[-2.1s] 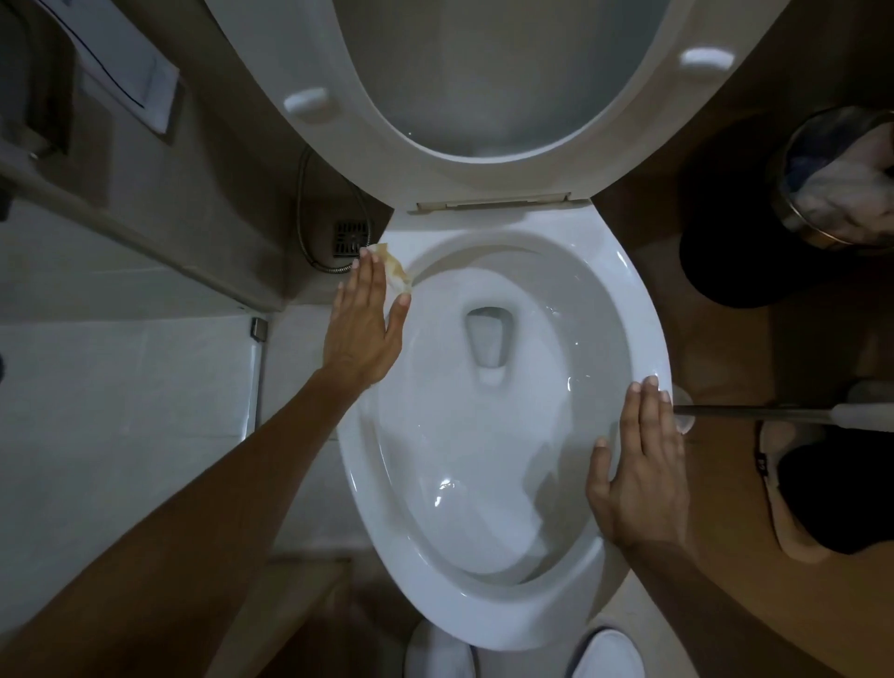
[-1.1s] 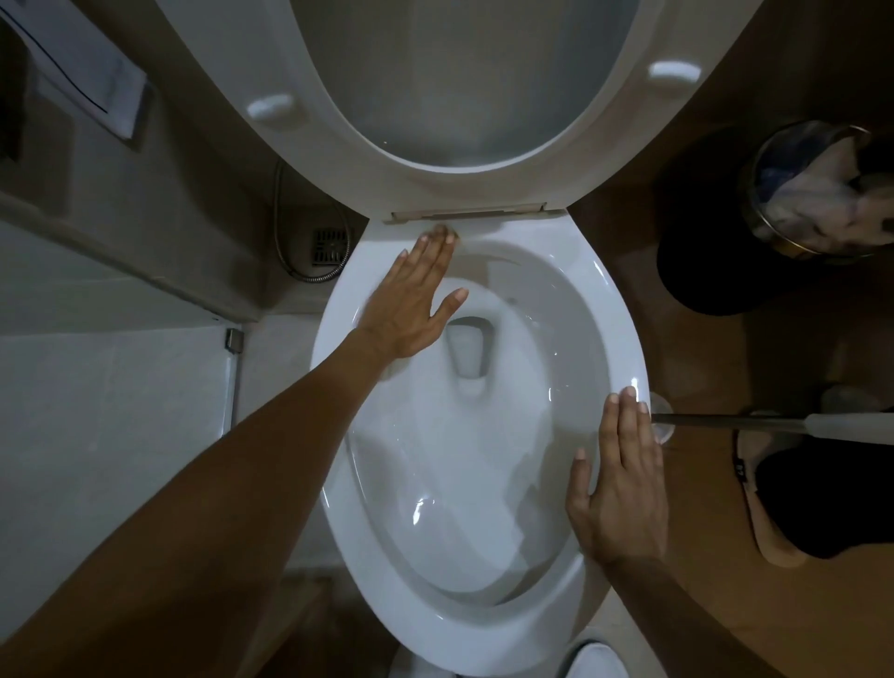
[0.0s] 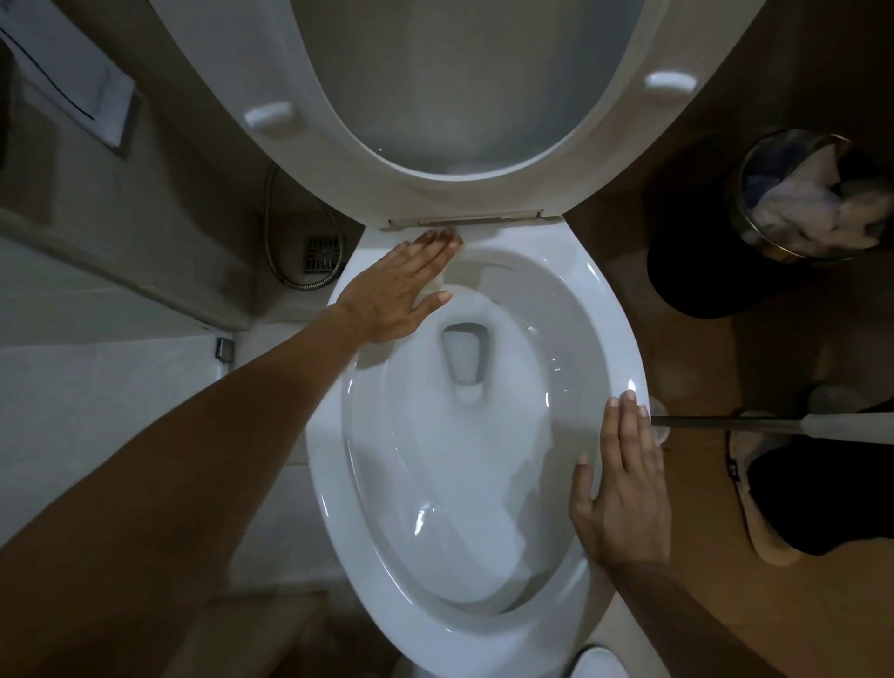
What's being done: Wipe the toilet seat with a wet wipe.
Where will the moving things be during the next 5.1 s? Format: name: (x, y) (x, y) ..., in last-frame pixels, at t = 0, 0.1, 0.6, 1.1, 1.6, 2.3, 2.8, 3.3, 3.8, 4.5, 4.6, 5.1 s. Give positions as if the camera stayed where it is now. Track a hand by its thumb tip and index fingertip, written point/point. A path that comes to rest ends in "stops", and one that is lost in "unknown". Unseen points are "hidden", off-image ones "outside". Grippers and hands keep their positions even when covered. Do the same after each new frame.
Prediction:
stained white wet wipe: (444, 235) (414, 267) (450, 235) (364, 336) (356, 361) hidden hidden hidden hidden (354, 490) (352, 494) (360, 506)
left hand: (445, 293)/(449, 240) (419, 303)/(424, 249) (436, 291)/(450, 241) (371, 357)/(386, 302) (376, 385)/(385, 329) (395, 336)/(421, 289) (398, 334)/(423, 286) (371, 382)/(391, 331) (367, 406)/(374, 360) (362, 478)/(357, 450) (366, 484)/(350, 459) (366, 489)/(371, 451)

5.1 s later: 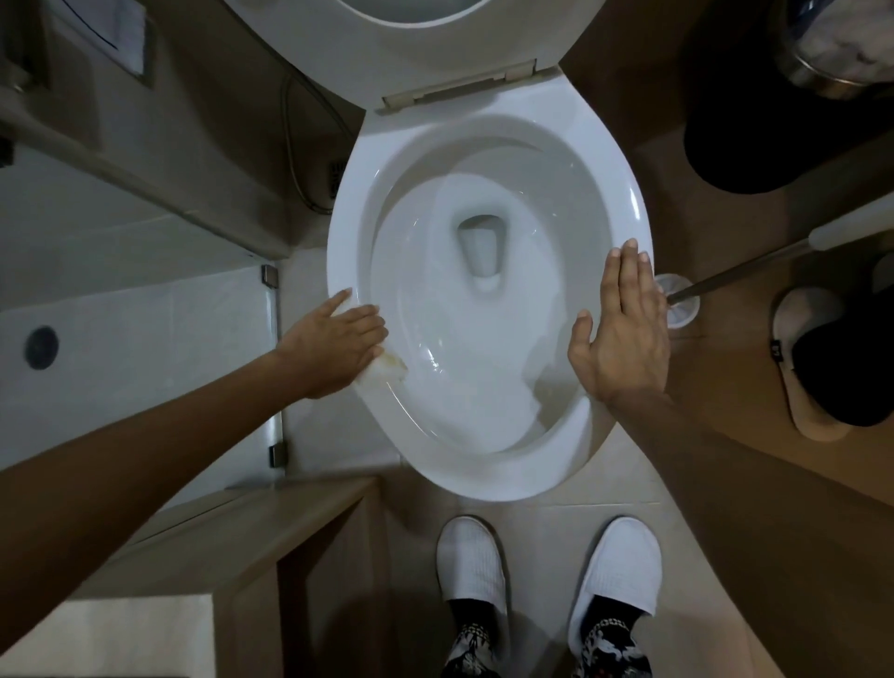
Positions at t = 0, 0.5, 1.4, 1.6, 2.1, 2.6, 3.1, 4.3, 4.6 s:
stained white wet wipe: (383, 368) (408, 407) (499, 473) (501, 472) (503, 478) (405, 394) (382, 341) (383, 185) (392, 172)
left hand: (384, 348)/(391, 326) (402, 392)/(392, 383) (491, 466)/(488, 458) (489, 470)/(490, 454) (477, 482)/(487, 433) (405, 411)/(389, 364) (385, 359)/(367, 316) (377, 202)/(378, 156) (388, 190)/(384, 142)

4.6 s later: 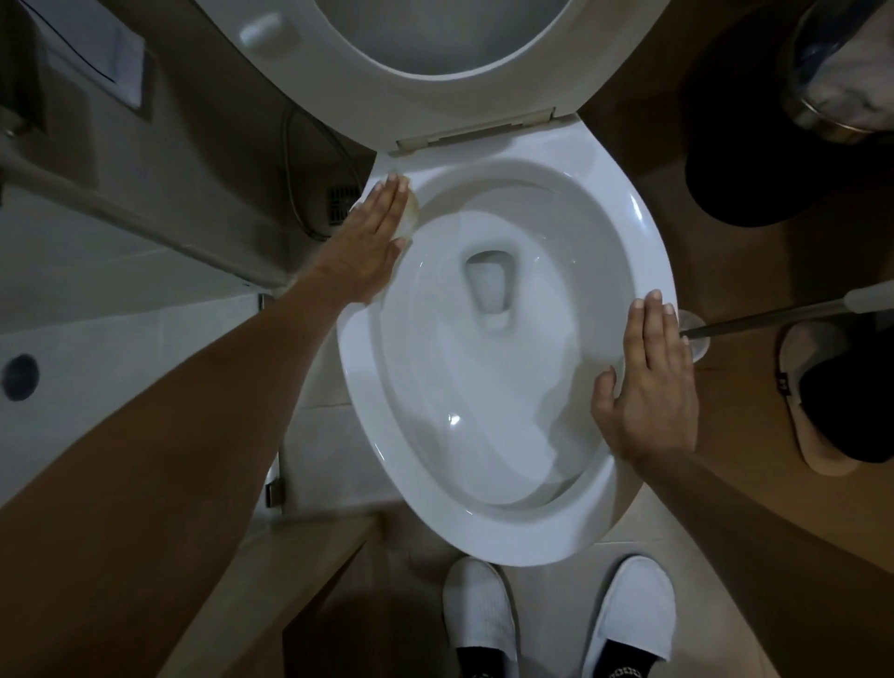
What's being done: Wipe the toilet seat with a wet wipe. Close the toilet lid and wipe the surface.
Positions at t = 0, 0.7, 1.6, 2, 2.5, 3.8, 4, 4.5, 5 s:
stained white wet wipe: (405, 215) (370, 303) (431, 468) (378, 364) (371, 281) (215, 344) outside hidden hidden
left hand: (402, 235)/(397, 185) (376, 324)/(349, 281) (453, 484)/(402, 449) (394, 385)/(353, 347) (383, 308)/(343, 259) (146, 358)/(143, 266) outside unknown
right hand: (611, 369)/(643, 303) (609, 369)/(644, 304) (610, 372)/(646, 305) (610, 371)/(644, 304) (612, 372)/(644, 304) (603, 398)/(655, 269) (629, 288)/(727, 59) unknown

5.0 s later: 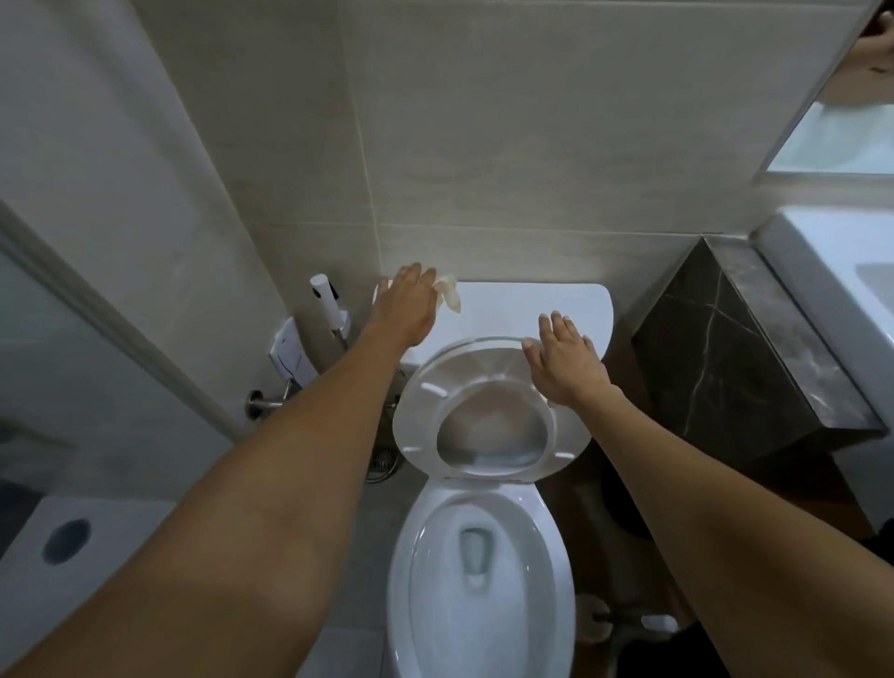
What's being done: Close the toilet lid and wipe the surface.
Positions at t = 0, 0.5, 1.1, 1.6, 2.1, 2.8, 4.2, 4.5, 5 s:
stained white wet wipe: (447, 291) (472, 345) (472, 453) (471, 602) outside outside outside outside outside
white toilet lid and seat: (492, 410) (492, 412) (491, 471) (493, 563) (490, 610) (485, 616) (482, 608) stops
left hand: (428, 286)/(428, 268) (460, 351)/(465, 339) (452, 478)/(456, 432) (444, 647)/(453, 594) outside outside outside outside outside
right hand: (528, 341)/(545, 314) (520, 356)/(533, 336) (531, 481)/(543, 439) (522, 660)/(537, 591) outside outside outside outside outside/(400, 669)

